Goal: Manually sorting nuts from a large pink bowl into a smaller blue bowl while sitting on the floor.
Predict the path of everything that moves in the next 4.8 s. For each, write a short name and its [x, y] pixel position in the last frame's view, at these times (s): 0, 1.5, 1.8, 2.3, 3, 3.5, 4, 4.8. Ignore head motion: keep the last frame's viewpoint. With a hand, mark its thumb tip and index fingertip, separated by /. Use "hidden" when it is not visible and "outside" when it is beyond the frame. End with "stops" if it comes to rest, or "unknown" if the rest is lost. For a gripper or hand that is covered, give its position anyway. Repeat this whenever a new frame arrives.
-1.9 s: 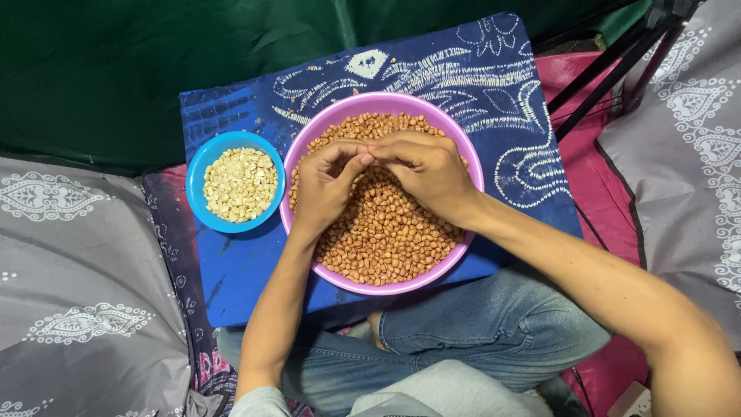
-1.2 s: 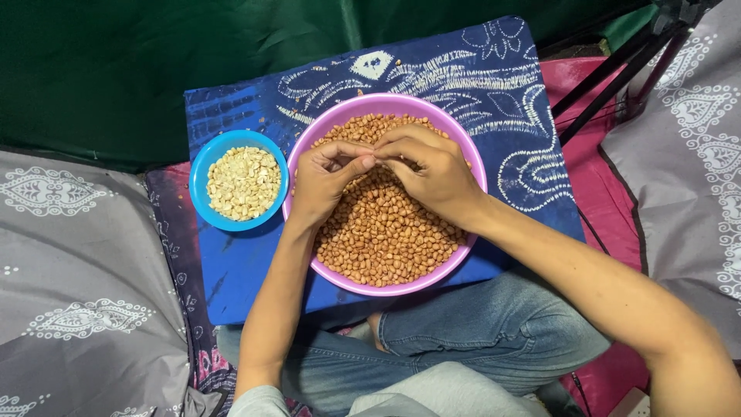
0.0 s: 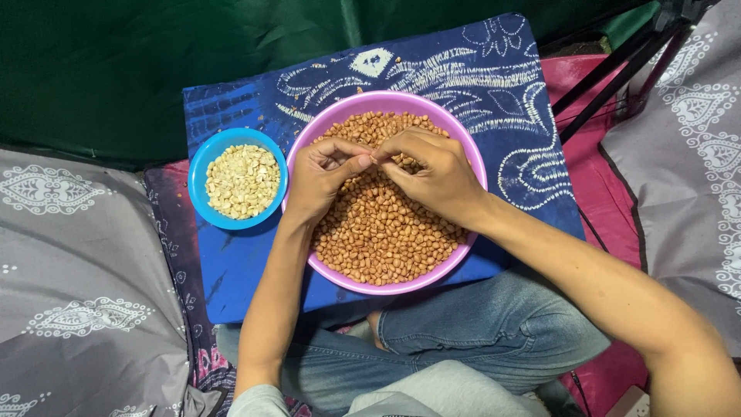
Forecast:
left hand: [368, 159]/[366, 151] [371, 165]/[366, 155] [368, 160]/[369, 153] [370, 164]/[373, 157] [364, 166]/[377, 161] [370, 165]/[374, 163] [372, 169]/[373, 169] [369, 164]/[382, 166]
right hand: [386, 158]/[379, 159] [381, 161]/[364, 133] [379, 159]/[366, 127] [371, 166]/[359, 133] [379, 168]/[365, 151] [378, 164]/[358, 154] [380, 162]/[357, 160] [379, 164]/[363, 149]

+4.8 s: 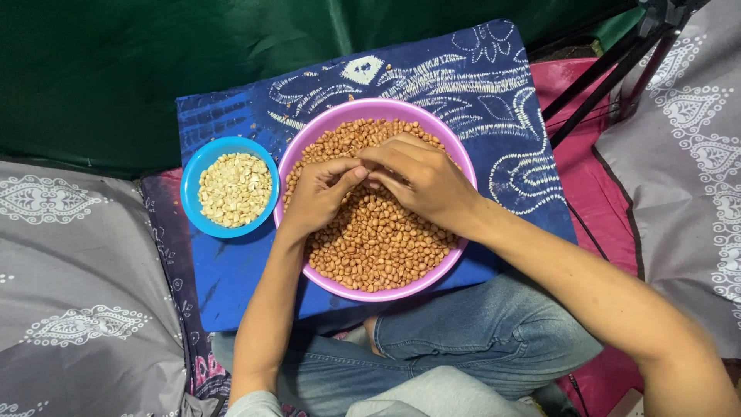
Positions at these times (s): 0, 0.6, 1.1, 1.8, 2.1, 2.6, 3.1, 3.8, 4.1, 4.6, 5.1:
left hand: [362, 169]/[375, 171] [363, 168]/[372, 166] [364, 177]/[359, 162] [361, 163]/[362, 157] [354, 155]/[358, 146] [352, 159]/[357, 137] [359, 166]/[353, 121] [361, 164]/[355, 125] [359, 165]/[361, 125] [360, 164]/[363, 149] [363, 169]/[368, 168]
right hand: [371, 169]/[355, 154] [373, 164]/[362, 153] [375, 165]/[363, 164] [383, 177]/[372, 175] [385, 176]/[373, 176] [367, 171]/[354, 157] [361, 174]/[355, 159] [370, 166]/[356, 132] [366, 160]/[365, 121] [369, 164]/[362, 129] [372, 166]/[360, 137]

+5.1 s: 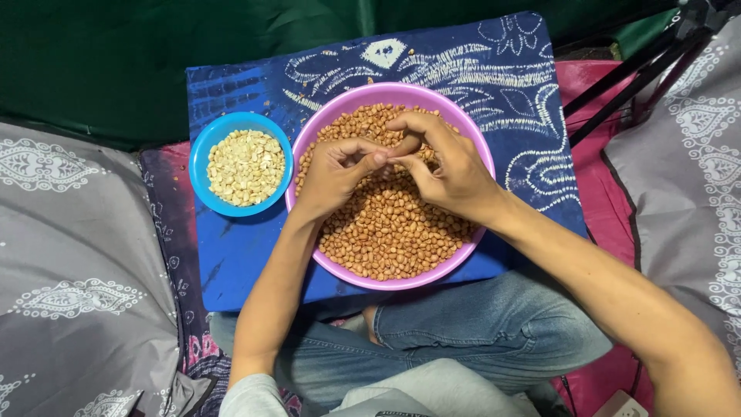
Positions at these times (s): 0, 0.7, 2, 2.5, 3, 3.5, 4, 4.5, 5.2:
peanut: [388, 159] [374, 158] [386, 157] [391, 160] [394, 154] [386, 156] [382, 175] [252, 188] hidden
left hand: [382, 155]/[388, 154] [371, 165]/[371, 151] [381, 159]/[376, 130] [390, 161]/[385, 135] [394, 159]/[388, 148] [386, 159]/[383, 151] [382, 178]/[379, 170] [249, 197]/[242, 188] [215, 159]/[220, 154]
right hand: [396, 152]/[388, 120] [404, 161]/[393, 159] [392, 157]/[379, 134] [402, 157]/[390, 150] [412, 150]/[398, 157] [400, 157]/[390, 145] [384, 177]/[380, 152] [263, 186]/[246, 161] [250, 143]/[206, 118]

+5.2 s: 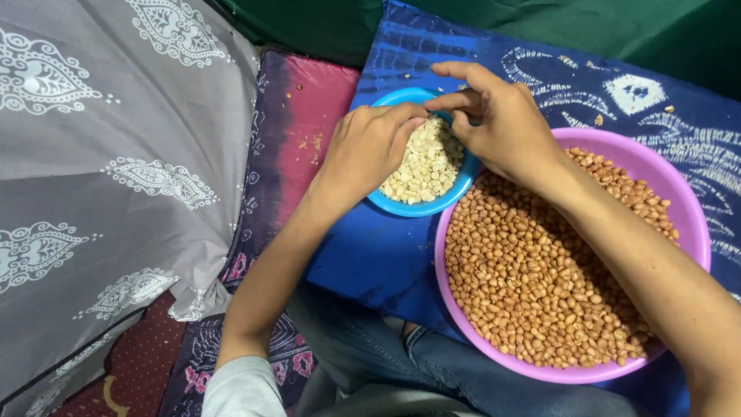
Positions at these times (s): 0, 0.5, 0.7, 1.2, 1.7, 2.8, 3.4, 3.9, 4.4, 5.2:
left hand: [416, 121]/[420, 116] [414, 179]/[414, 160] [423, 168]/[425, 158] [407, 152]/[424, 146] [414, 196]/[427, 172] [490, 210]/[491, 193] [512, 211]/[542, 200] [551, 218]/[552, 210] [524, 230]/[537, 218] [540, 236]/[546, 220]
right hand: [461, 120]/[435, 68] [460, 162]/[440, 163] [459, 155]/[442, 160] [473, 167]/[449, 158] [452, 180]/[437, 179] [528, 221]/[517, 202] [572, 230]/[552, 213] [578, 237]/[555, 215] [558, 246]/[540, 216] [579, 226]/[566, 204]

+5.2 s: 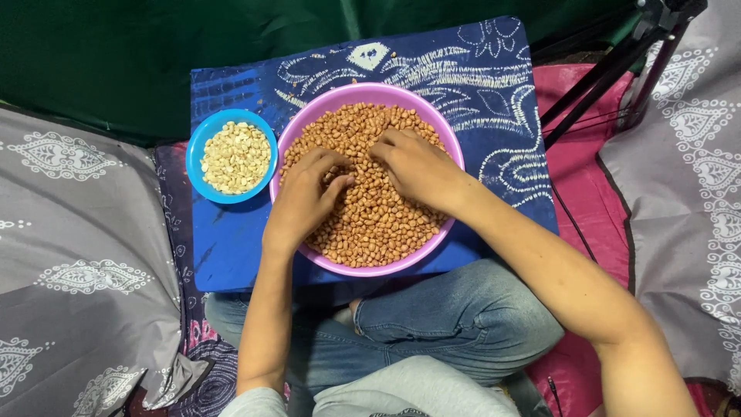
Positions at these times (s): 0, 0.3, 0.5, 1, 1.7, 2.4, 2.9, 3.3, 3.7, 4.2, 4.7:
left hand: [349, 181]/[350, 168] [350, 168]/[352, 154] [355, 182]/[361, 175] [347, 182]/[350, 179] [361, 239]/[357, 167] [353, 167]/[357, 151] [354, 169]/[355, 152] [350, 168]/[351, 163] [338, 156]/[343, 154] [341, 165]/[345, 167] [340, 164]/[345, 167]
right hand: [392, 165]/[376, 154] [381, 186]/[360, 176] [399, 170]/[379, 151] [382, 187]/[361, 165] [416, 171]/[399, 139] [382, 172]/[369, 157] [370, 169]/[358, 128] [362, 166]/[358, 128] [364, 165]/[355, 131] [355, 162]/[344, 118] [360, 162]/[345, 119]

